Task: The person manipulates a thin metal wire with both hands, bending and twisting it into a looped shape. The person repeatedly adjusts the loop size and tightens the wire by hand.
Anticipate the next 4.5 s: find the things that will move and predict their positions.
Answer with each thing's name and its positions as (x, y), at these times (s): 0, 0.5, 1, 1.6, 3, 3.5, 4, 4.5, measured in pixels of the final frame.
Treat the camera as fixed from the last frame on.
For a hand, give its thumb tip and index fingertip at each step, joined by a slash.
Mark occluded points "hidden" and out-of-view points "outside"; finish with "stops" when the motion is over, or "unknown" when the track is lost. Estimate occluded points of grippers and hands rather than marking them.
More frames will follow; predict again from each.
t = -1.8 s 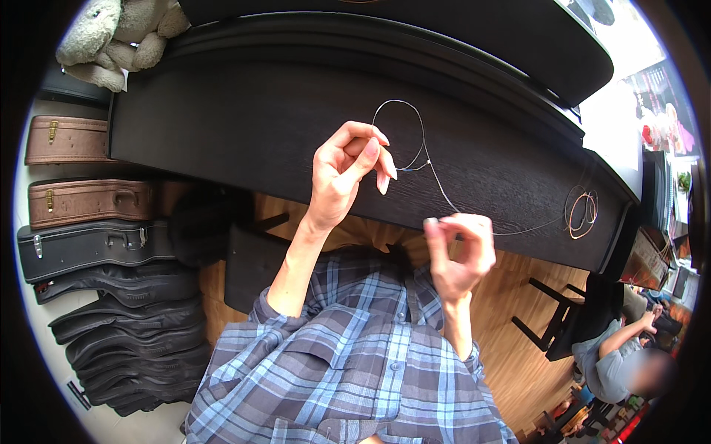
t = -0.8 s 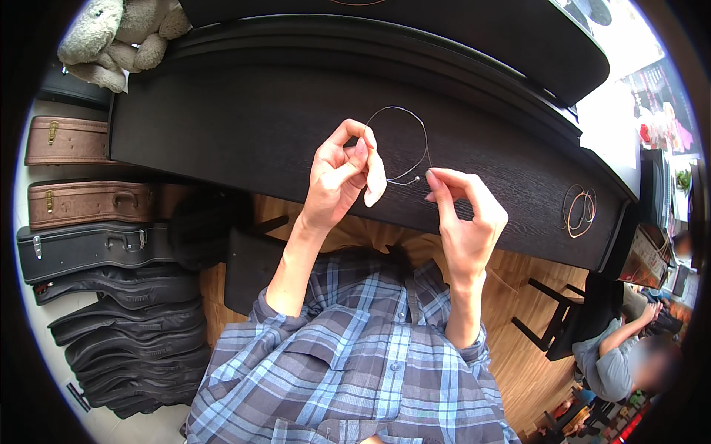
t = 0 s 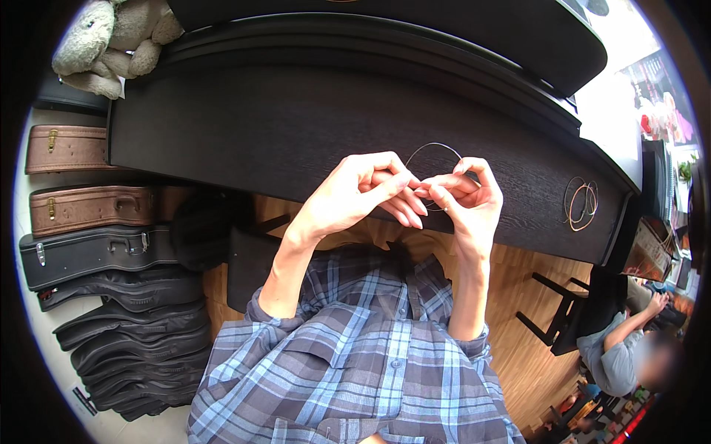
thin silver guitar string: (433, 175) (429, 169) (422, 174) (409, 184) (417, 189) (447, 147) (445, 166) (431, 164)
left hand: (409, 175)/(416, 188) (407, 171)/(408, 186) (399, 160)/(404, 173) (392, 153)/(398, 163) (427, 163)/(429, 162) (402, 152)/(420, 147) (419, 159)/(422, 156) (423, 172)/(420, 169)
right hand: (433, 185)/(453, 170) (461, 196)/(476, 177) (428, 199)/(429, 193) (414, 228)/(427, 217) (435, 169)/(431, 168) (470, 156)/(459, 164) (464, 176)/(495, 164) (472, 153)/(453, 137)

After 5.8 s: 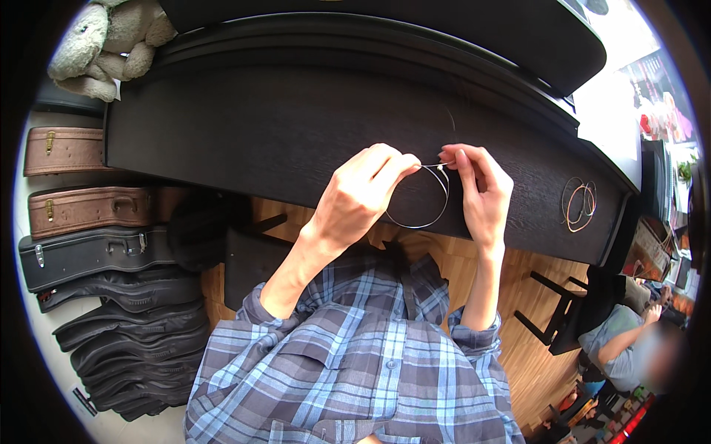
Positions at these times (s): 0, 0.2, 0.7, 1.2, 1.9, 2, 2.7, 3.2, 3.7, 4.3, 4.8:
thin silver guitar string: (418, 196) (422, 184) (418, 169) (424, 167) (419, 170) (417, 170) (426, 180) (418, 159) (411, 152) (401, 160) (397, 161)
left hand: (408, 172)/(411, 160) (406, 163)/(408, 150) (401, 152)/(405, 141) (404, 149)/(408, 140) (423, 150)/(426, 153) (421, 149)/(424, 153) (426, 169)/(426, 157) (409, 145)/(415, 151) (395, 136)/(405, 149) (385, 134)/(395, 155) (375, 135)/(378, 159)
right hand: (452, 156)/(450, 149) (452, 166)/(450, 159) (438, 179)/(442, 168) (442, 173)/(446, 170) (457, 171)/(465, 155) (462, 170)/(471, 157) (499, 167)/(506, 152) (474, 182)/(470, 169) (493, 214)/(505, 197) (483, 282)/(478, 269) (463, 162)/(476, 153)

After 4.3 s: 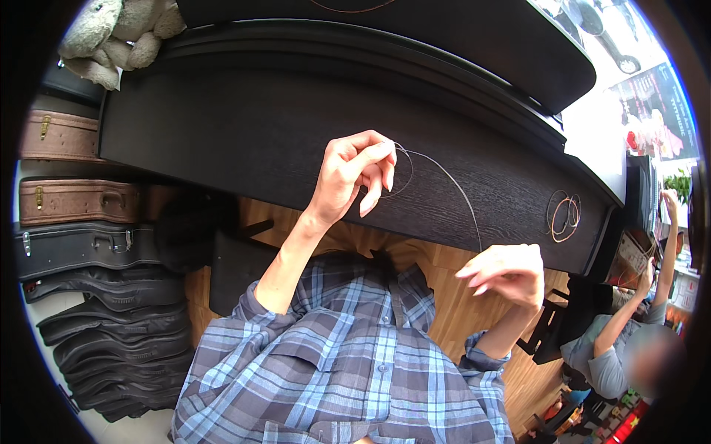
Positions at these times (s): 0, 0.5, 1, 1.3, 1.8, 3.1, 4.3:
left hand: (384, 143)/(392, 164) (374, 144)/(376, 166) (387, 143)/(394, 164) (388, 143)/(396, 162) stops
right hand: (472, 287)/(468, 275) (455, 173)/(468, 165) (413, 189)/(427, 172) (391, 213)/(403, 184) (397, 204)/(405, 191) (508, 200)/(525, 200) (442, 168)/(447, 147)

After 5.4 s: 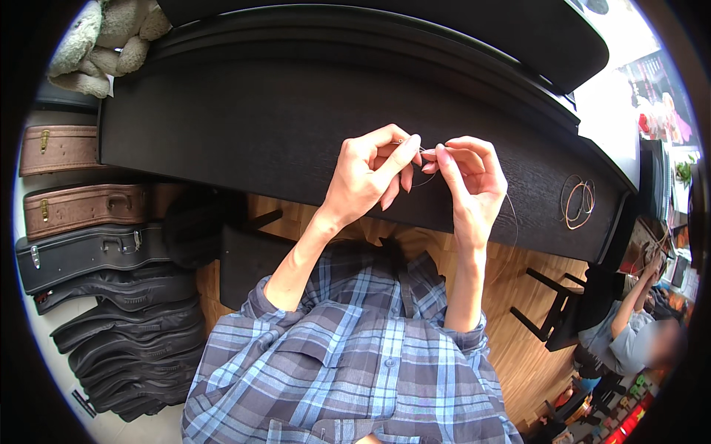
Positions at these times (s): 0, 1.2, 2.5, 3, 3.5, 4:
thin silver guitar string: (420, 164) (403, 162) stops
left hand: (415, 145)/(418, 161) (383, 132)/(392, 154) (394, 132)/(399, 152) unknown
right hand: (439, 155)/(447, 141) (530, 186)/(528, 173) (467, 217)/(459, 233) (435, 247)/(425, 241) (491, 166)/(483, 168) (464, 159)/(473, 152)

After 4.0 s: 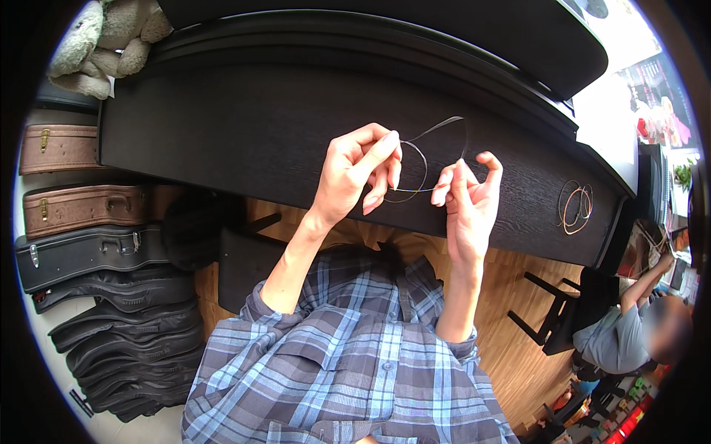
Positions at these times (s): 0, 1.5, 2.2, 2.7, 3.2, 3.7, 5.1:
thin silver guitar string: (405, 169) (412, 164) (410, 166) (407, 163) (402, 160) (392, 158) (402, 165)
left hand: (391, 137)/(397, 160) (395, 142)/(397, 155) (391, 139)/(396, 156) (390, 139)/(394, 157) (373, 128)/(383, 149) (358, 120)/(371, 142) (387, 137)/(392, 158)
right hand: (462, 165)/(471, 158) (407, 184)/(413, 170) (558, 251)/(554, 250) (528, 208)/(566, 202) (516, 273)/(527, 234) (453, 204)/(474, 185) (447, 212)/(455, 214)

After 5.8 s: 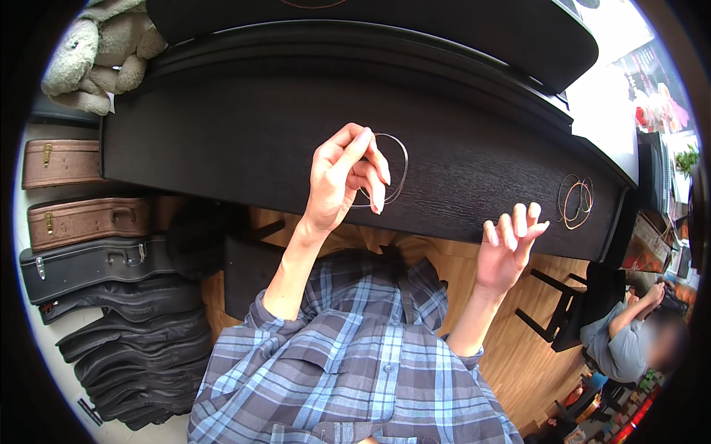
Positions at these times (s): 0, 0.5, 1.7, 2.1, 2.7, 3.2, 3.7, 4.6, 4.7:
thin silver guitar string: (382, 170) (394, 170) (384, 162) (388, 168) (381, 154) (396, 163) (383, 151) stops
left hand: (359, 132)/(370, 153) (368, 135)/(376, 151) (351, 127)/(366, 142) (357, 131)/(369, 153) (340, 123)/(358, 140) (365, 133)/(374, 148) (349, 122)/(367, 141) (336, 124)/(355, 139) (336, 126)/(354, 141)
right hand: (549, 229)/(532, 221) (421, 217)/(423, 213) (442, 181)/(448, 179) (415, 170)/(427, 177) (388, 204)/(401, 194) (366, 188)/(371, 170) (424, 240)/(435, 237) (402, 224)/(410, 223) (403, 208)/(411, 208)

